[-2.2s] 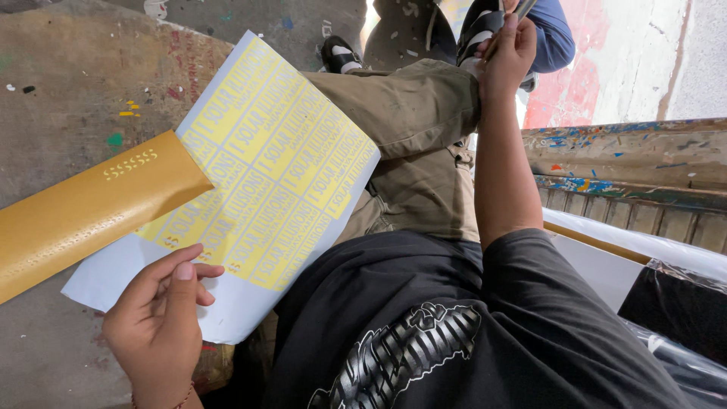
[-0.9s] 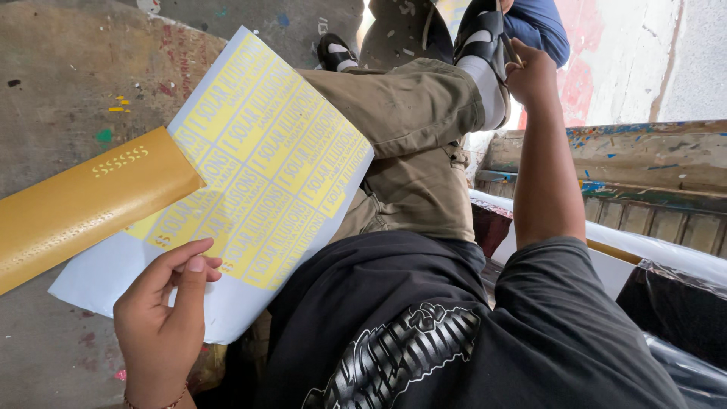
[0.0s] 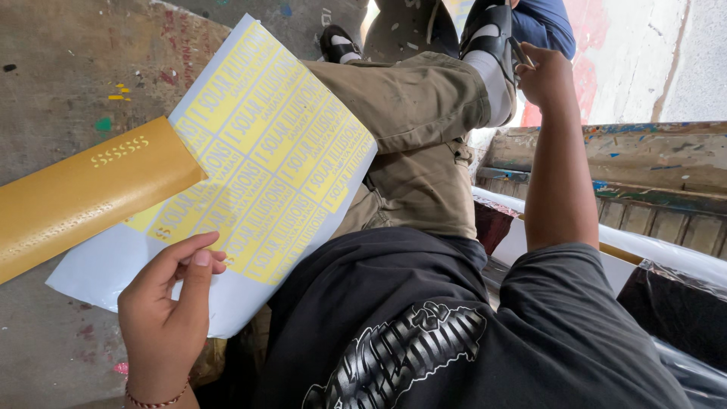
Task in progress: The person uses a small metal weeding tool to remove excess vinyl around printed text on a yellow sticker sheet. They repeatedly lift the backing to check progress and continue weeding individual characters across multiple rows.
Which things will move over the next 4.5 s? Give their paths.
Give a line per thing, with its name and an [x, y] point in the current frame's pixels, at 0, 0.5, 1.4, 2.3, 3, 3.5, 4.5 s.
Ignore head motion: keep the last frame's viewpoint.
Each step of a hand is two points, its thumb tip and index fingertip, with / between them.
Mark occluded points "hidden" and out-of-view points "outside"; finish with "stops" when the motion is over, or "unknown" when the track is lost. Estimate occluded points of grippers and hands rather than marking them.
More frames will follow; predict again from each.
small yellow-handled craft knife: [524, 57] [526, 71] [541, 109] [563, 106] [528, 121] [522, 122] [418, 241]
left hand: [205, 253]/[213, 236] [208, 256]/[215, 239] [210, 256]/[214, 240] [210, 255]/[217, 238] [209, 255]/[214, 239] [210, 255]/[215, 239] [196, 258]/[198, 243]
right hand: [518, 65]/[520, 37] [522, 77]/[521, 51] [545, 114]/[534, 91] [570, 119]/[561, 89] [532, 109]/[524, 109] [521, 110]/[502, 113] [413, 242]/[399, 240]

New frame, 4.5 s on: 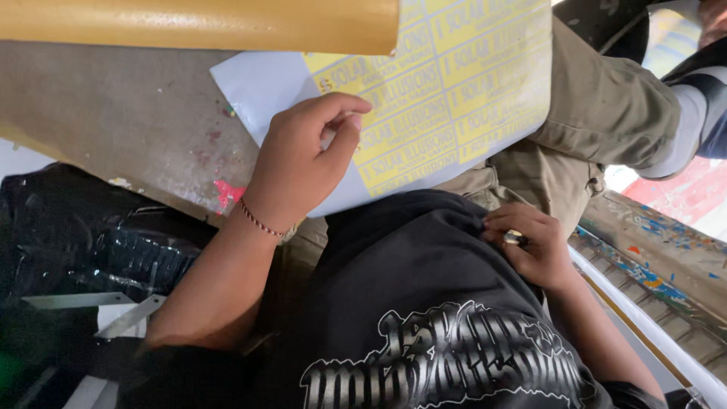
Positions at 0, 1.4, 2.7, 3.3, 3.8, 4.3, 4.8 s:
small yellow-handled craft knife: [513, 237] [381, 201] [532, 89] [479, 105] [460, 113] [442, 125] [441, 109]
long golden-yellow vinyl strip: [187, 17] [187, 17] [279, 48] [256, 59] [255, 78] [260, 86] [260, 101]
left hand: [358, 118]/[365, 106] [339, 114]/[336, 104] [334, 94]/[358, 67] [347, 98]/[355, 81] [362, 124]/[367, 108] [365, 129]/[371, 117] [372, 139]/[380, 114]
right hand: [506, 235]/[497, 225] [396, 203]/[353, 149] [466, 102]/[468, 81] [484, 124]/[475, 89] [471, 134]/[463, 107] [461, 149]/[430, 91] [466, 128]/[433, 93]

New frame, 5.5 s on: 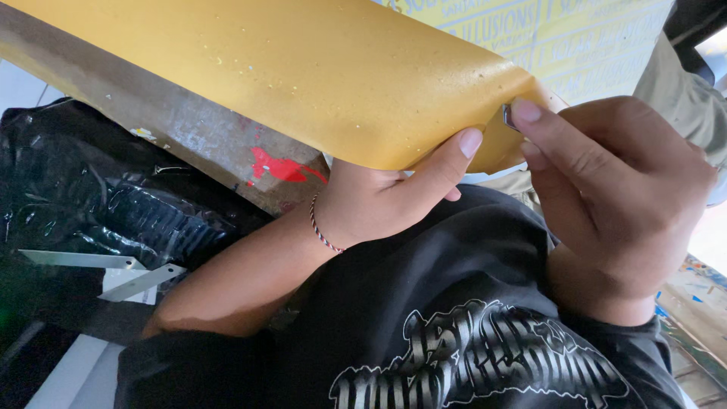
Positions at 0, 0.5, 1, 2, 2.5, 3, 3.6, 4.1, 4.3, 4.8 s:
small yellow-handled craft knife: [523, 123] [522, 121] [521, 120] [517, 118] [516, 117] [514, 119] [513, 115] stops
right hand: [535, 145]/[530, 115] [535, 146]/[531, 112] [539, 144]/[530, 111] [533, 143]/[524, 110] [536, 150]/[525, 110] [530, 145]/[521, 112] [530, 144]/[523, 108] [529, 153]/[515, 106] stops

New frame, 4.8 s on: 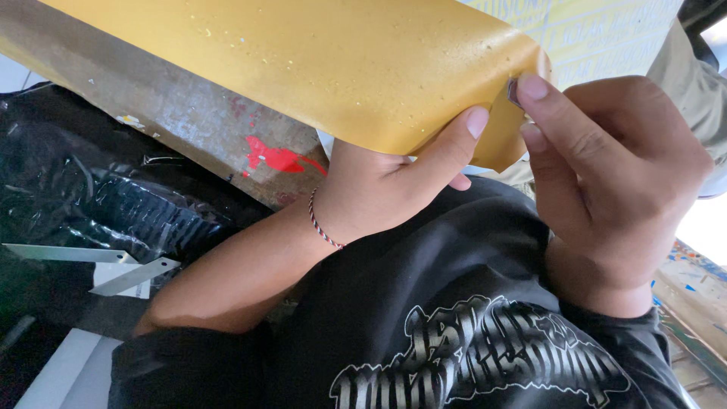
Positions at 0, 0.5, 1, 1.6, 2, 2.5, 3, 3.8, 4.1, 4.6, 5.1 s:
small yellow-handled craft knife: [525, 101] [525, 102] [552, 111] [568, 124] [514, 135] [444, 142] [431, 135] [442, 105] [443, 99] stops
long golden-yellow vinyl strip: [286, 45] [286, 47] [288, 47] [330, 24] [360, 28] hidden hidden hidden hidden hidden hidden
white sticker sheet with yellow lettered labels: [536, 27] [536, 27] [536, 27] [536, 27] [536, 27] [536, 27] [497, 38] [449, 51] [454, 50] [454, 51] [451, 56]
left hand: [477, 127]/[480, 107] [475, 127]/[481, 106] [483, 124]/[488, 107] [406, 28]/[433, 50] [410, 46]/[388, 120] [397, 60]/[389, 54] unknown
right hand: [539, 144]/[533, 96] [542, 144]/[541, 98] [546, 142]/[556, 103] [554, 154]/[568, 106] [515, 157]/[505, 121] [447, 152]/[432, 122] [435, 145]/[422, 128] [447, 119]/[426, 107] [447, 120]/[424, 101] [445, 112]/[423, 102] [443, 108]/[423, 102]

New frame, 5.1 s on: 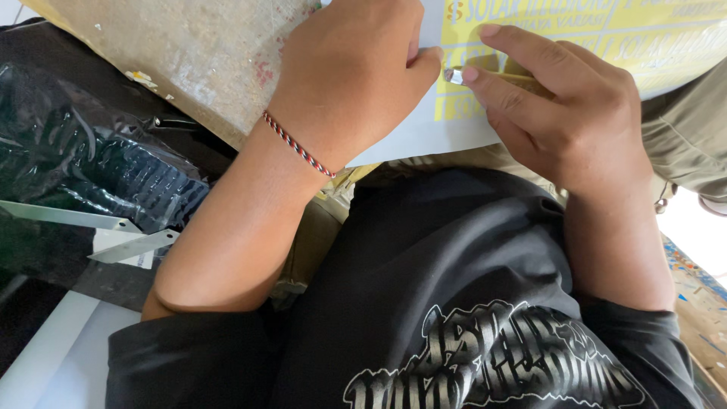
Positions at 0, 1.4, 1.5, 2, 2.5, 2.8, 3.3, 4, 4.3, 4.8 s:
left hand: [425, 55]/[404, 45] [425, 60]/[409, 44] [424, 60]/[409, 46] [426, 60]/[408, 50] [441, 60]/[415, 41] [441, 59]/[414, 44] [443, 63]/[408, 56] [433, 56]/[406, 54] stops

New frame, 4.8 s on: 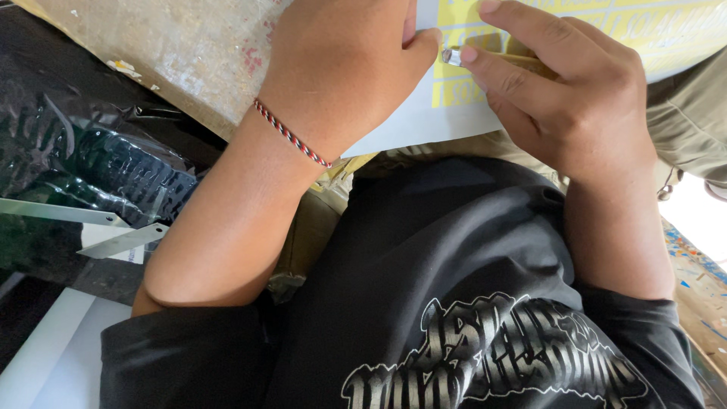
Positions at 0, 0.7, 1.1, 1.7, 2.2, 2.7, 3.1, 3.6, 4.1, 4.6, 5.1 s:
small yellow-handled craft knife: [493, 59] [492, 61] [492, 60] [496, 60] [545, 61] [564, 59] [559, 60] [569, 59] [571, 58] [572, 55] [579, 51]
left hand: [429, 39]/[400, 38] [431, 43]/[401, 43] [436, 42]/[404, 42] [433, 38]/[407, 31] [435, 35]/[410, 35] [427, 42]/[406, 38] [430, 39]/[405, 46] [430, 49]/[400, 52] [431, 42]/[404, 51] [432, 44]/[405, 52] [445, 42]/[404, 47]
right hand: [500, 78]/[479, 63] [501, 77]/[478, 63] [498, 76]/[478, 62] [502, 76]/[484, 62] [548, 70]/[541, 48] [566, 70]/[568, 44] [570, 72]/[569, 43] [570, 75]/[576, 46] [573, 77]/[578, 47] [576, 80]/[578, 45] [583, 78]/[587, 44]

